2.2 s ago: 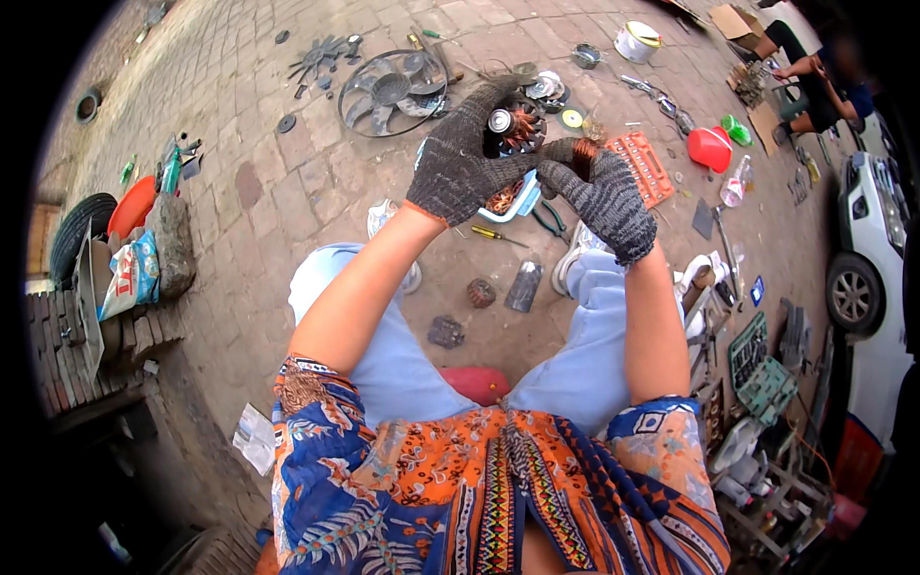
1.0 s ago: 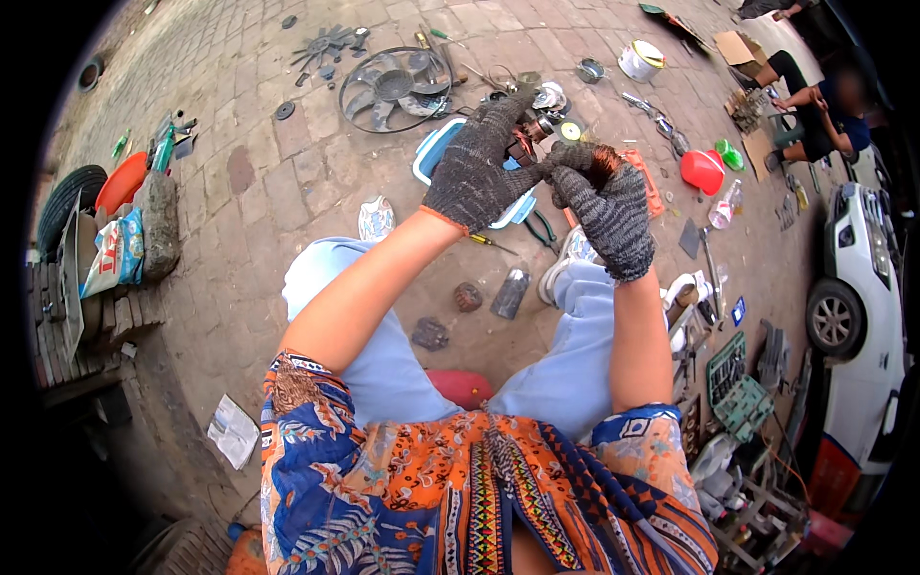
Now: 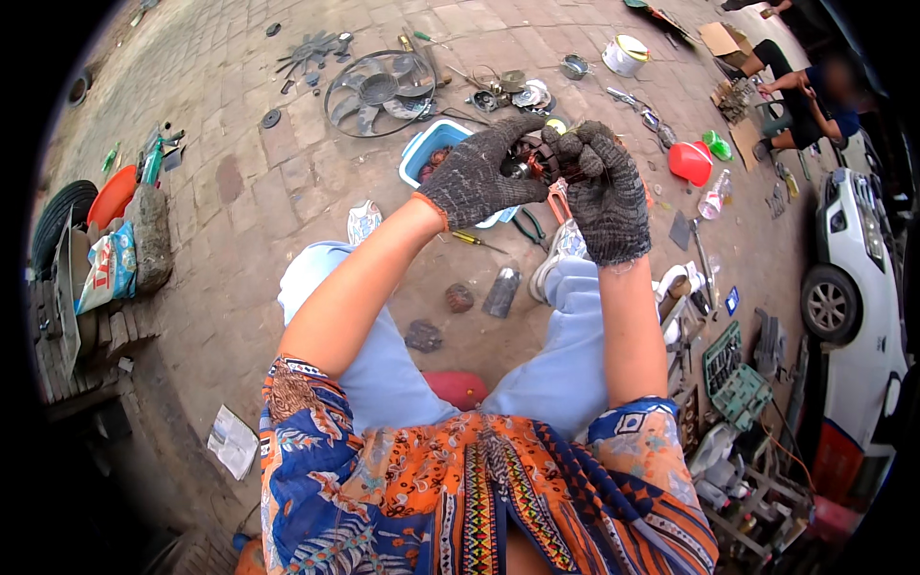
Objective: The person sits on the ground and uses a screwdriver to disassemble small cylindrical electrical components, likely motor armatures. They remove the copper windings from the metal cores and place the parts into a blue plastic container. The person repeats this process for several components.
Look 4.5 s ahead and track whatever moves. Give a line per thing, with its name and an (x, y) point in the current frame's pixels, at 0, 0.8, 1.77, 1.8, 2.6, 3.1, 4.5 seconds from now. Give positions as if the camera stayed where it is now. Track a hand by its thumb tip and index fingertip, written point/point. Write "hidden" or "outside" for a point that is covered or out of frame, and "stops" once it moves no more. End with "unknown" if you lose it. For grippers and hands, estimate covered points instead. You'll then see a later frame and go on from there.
motor armature with copper windings: (533, 158) (518, 114) (519, 129) (522, 134) (523, 144) (512, 150) (462, 108)
coil of copper wire: (592, 155) (638, 178) (611, 153) (618, 151) (620, 153) (587, 168) (635, 170)
left hand: (551, 190)/(543, 129) (511, 122)/(521, 119) (523, 156)/(531, 106) (523, 158)/(532, 107) (541, 173)/(536, 100) (535, 180)/(528, 114) (434, 87)/(467, 87)
right hand: (597, 142)/(583, 129) (593, 203)/(574, 191) (570, 167)/(558, 151) (577, 163)/(564, 146) (575, 161)/(564, 153) (537, 197)/(531, 177) (591, 186)/(577, 172)

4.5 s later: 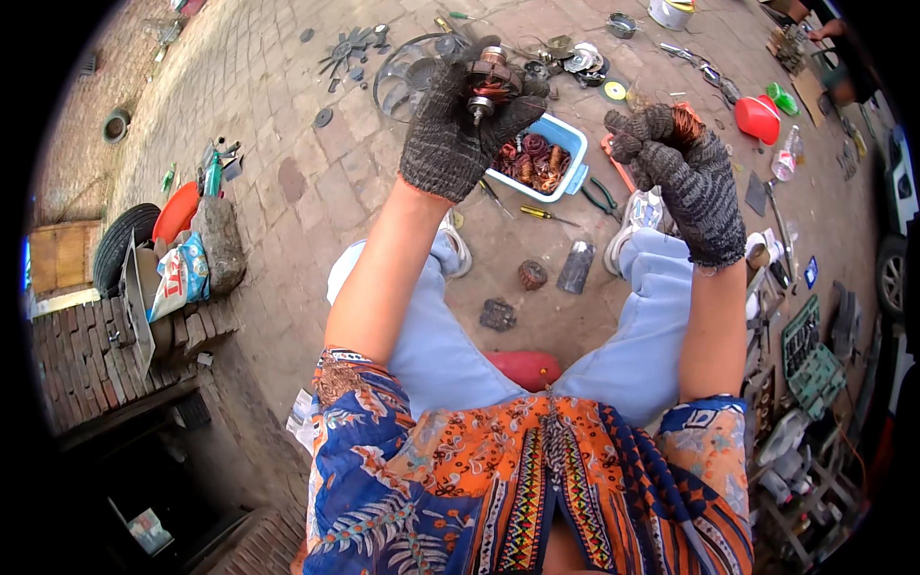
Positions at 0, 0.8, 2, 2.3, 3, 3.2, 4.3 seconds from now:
motor armature with copper windings: (489, 83) (518, 105) (531, 109) (535, 113) (495, 90) (516, 100) (535, 102)
coil of copper wire: (686, 126) (600, 130) (629, 119) (644, 118) (609, 121) (593, 124) (634, 107)
left hand: (452, 67)/(490, 61) (535, 115)/(543, 61) (558, 140)/(547, 77) (561, 144)/(565, 93) (474, 74)/(504, 58) (511, 93)/(524, 60) (516, 79)/(535, 73)
right hand: (639, 149)/(624, 135) (558, 140)/(546, 150) (581, 141)/(573, 127) (601, 141)/(584, 133) (579, 142)/(550, 120) (559, 147)/(538, 129) (581, 110)/(583, 100)

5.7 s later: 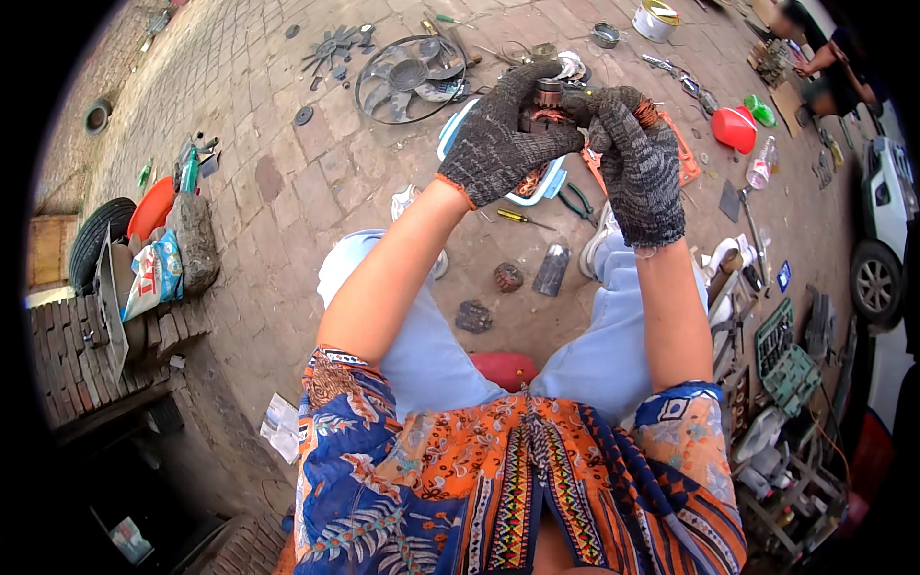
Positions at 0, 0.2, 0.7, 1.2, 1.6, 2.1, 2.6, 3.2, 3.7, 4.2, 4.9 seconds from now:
motor armature with copper windings: (546, 109) (531, 111) (533, 117) (510, 100) (508, 103) (527, 128) (532, 128) (546, 131) (542, 123) (542, 115) (546, 111)
coil of copper wire: (647, 115) (631, 120) (627, 125) (683, 119) (673, 116) (583, 139) (602, 131) (634, 115) (636, 118) (641, 117) (634, 123)
left hand: (578, 141)/(556, 72) (567, 142)/(540, 74) (567, 138)/(564, 77) (490, 71)/(526, 74) (490, 79)/(519, 74) (513, 97)/(530, 73) (522, 134)/(526, 99) (559, 157)/(557, 122) (562, 147)/(554, 115) (569, 152)/(549, 102) (547, 137)/(533, 93)
right hand: (599, 107)/(579, 103) (575, 130)/(559, 119) (578, 145)/(567, 121) (654, 113)/(641, 92) (639, 115)/(619, 90) (545, 154)/(532, 153) (551, 147)/(558, 137) (583, 116)/(587, 106) (589, 114)/(587, 108) (590, 116)/(583, 106) (588, 143)/(575, 116)

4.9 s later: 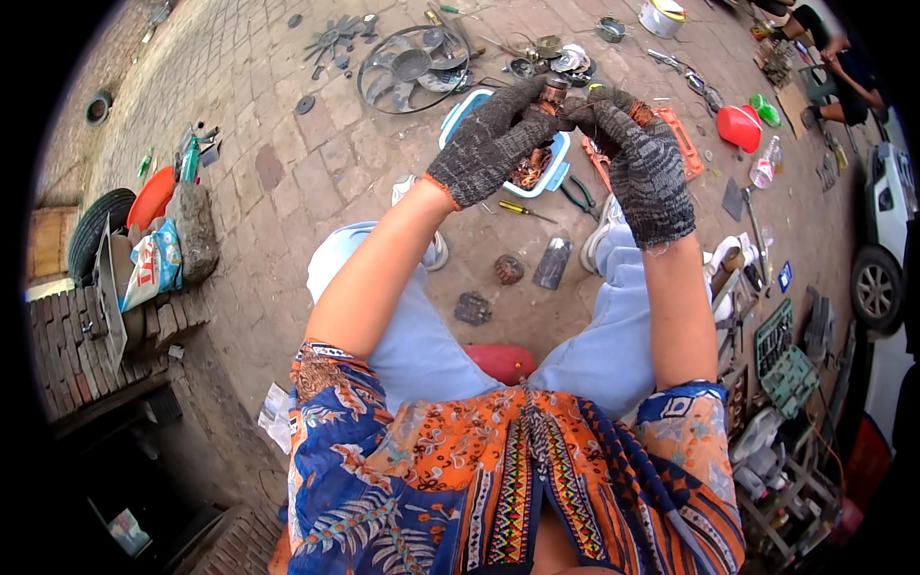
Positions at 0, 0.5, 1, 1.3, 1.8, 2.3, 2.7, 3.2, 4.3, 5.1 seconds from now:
motor armature with copper windings: (551, 101) (504, 81) (546, 105) (550, 89) (550, 95) (534, 89) (541, 87) (500, 66) (501, 84) (473, 89)
coil of copper wire: (640, 115) (633, 133) (649, 132) (644, 140) (655, 137) (623, 159) (636, 168) (679, 151) (689, 134) (656, 165)
left hand: (551, 126)/(538, 83) (473, 59)/(518, 55) (550, 124)/(547, 92) (557, 117)/(557, 100) (527, 97)/(543, 75) (538, 103)/(535, 81) (544, 117)/(528, 68) (457, 56)/(488, 59) (514, 85)/(507, 81) (454, 52)/(476, 83)
right hand: (593, 134)/(581, 106) (646, 102)/(624, 79) (670, 99)/(652, 79) (670, 106)/(649, 90) (687, 106)/(670, 91) (635, 142)/(616, 101) (678, 150)/(644, 106) (715, 136)/(693, 102) (721, 116)/(704, 89) (698, 148)/(668, 108)

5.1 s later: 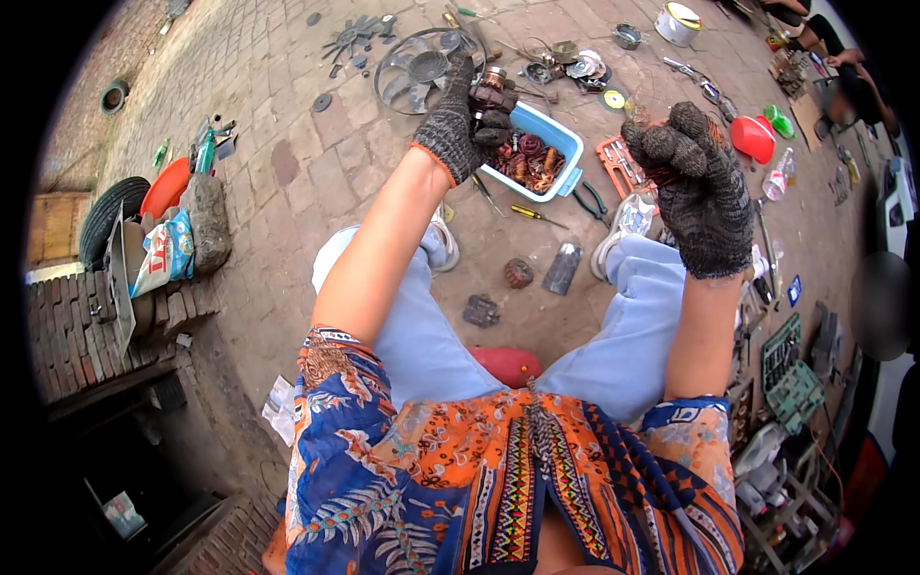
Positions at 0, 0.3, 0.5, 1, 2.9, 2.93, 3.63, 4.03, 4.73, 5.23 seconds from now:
motor armature with copper windings: (490, 91) (512, 94) (516, 91) (508, 85) (487, 233) stops
coil of copper wire: (667, 170) (715, 156) (703, 173) (662, 184) (595, 145) (604, 145) (758, 130) (781, 154) (603, 124) (638, 117)
left hand: (472, 55)/(493, 86) (530, 116)/(513, 79) (522, 105)/(521, 87) (528, 102)/(508, 70) (454, 137)/(466, 144) (455, 133)/(466, 138) (535, 117)/(543, 118) (451, 139)/(448, 146) (600, 144)/(611, 132) (568, 153)/(565, 149)
right hand: (708, 153)/(679, 114) (753, 150)/(737, 104) (756, 170)/(726, 115) (712, 161)/(674, 121) (581, 121)/(561, 111) (599, 113)/(576, 102) (797, 141)/(792, 100) (813, 163)/(810, 127) (622, 112)/(581, 74) (590, 126)/(584, 90)

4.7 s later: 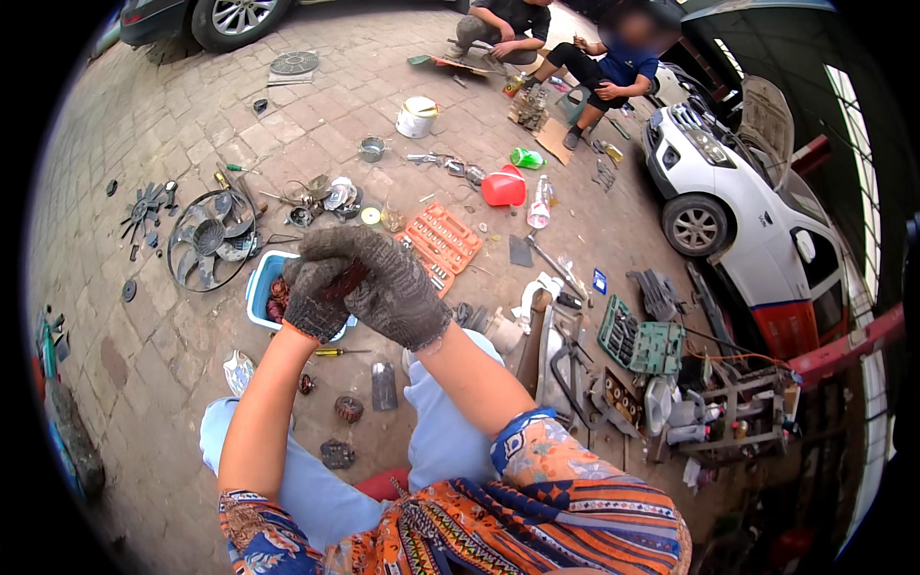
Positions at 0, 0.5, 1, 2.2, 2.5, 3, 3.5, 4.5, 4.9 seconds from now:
motor armature with copper windings: (306, 384) (306, 384) (306, 384) (306, 384) (322, 369) (330, 368) (305, 348) (344, 389) (361, 405)
coil of copper wire: (349, 277) (382, 249) (425, 233) (426, 221) (361, 314) (361, 309) (370, 308) (364, 327) (361, 337)
left hand: (364, 280)/(370, 265) (342, 298)/(340, 294) (305, 256)/(310, 267) (367, 294)/(368, 302) (350, 341)/(352, 336) (348, 333)/(356, 322) (310, 300)/(319, 293) (363, 358)/(359, 355) (342, 333)/(354, 318)
right hand: (359, 263)/(325, 242) (346, 275)/(338, 243) (450, 203)/(384, 211) (487, 189)/(407, 182) (347, 314)/(333, 305) (427, 293)/(335, 319) (355, 326)/(373, 327) (348, 337)/(346, 332) (359, 376)/(353, 374)

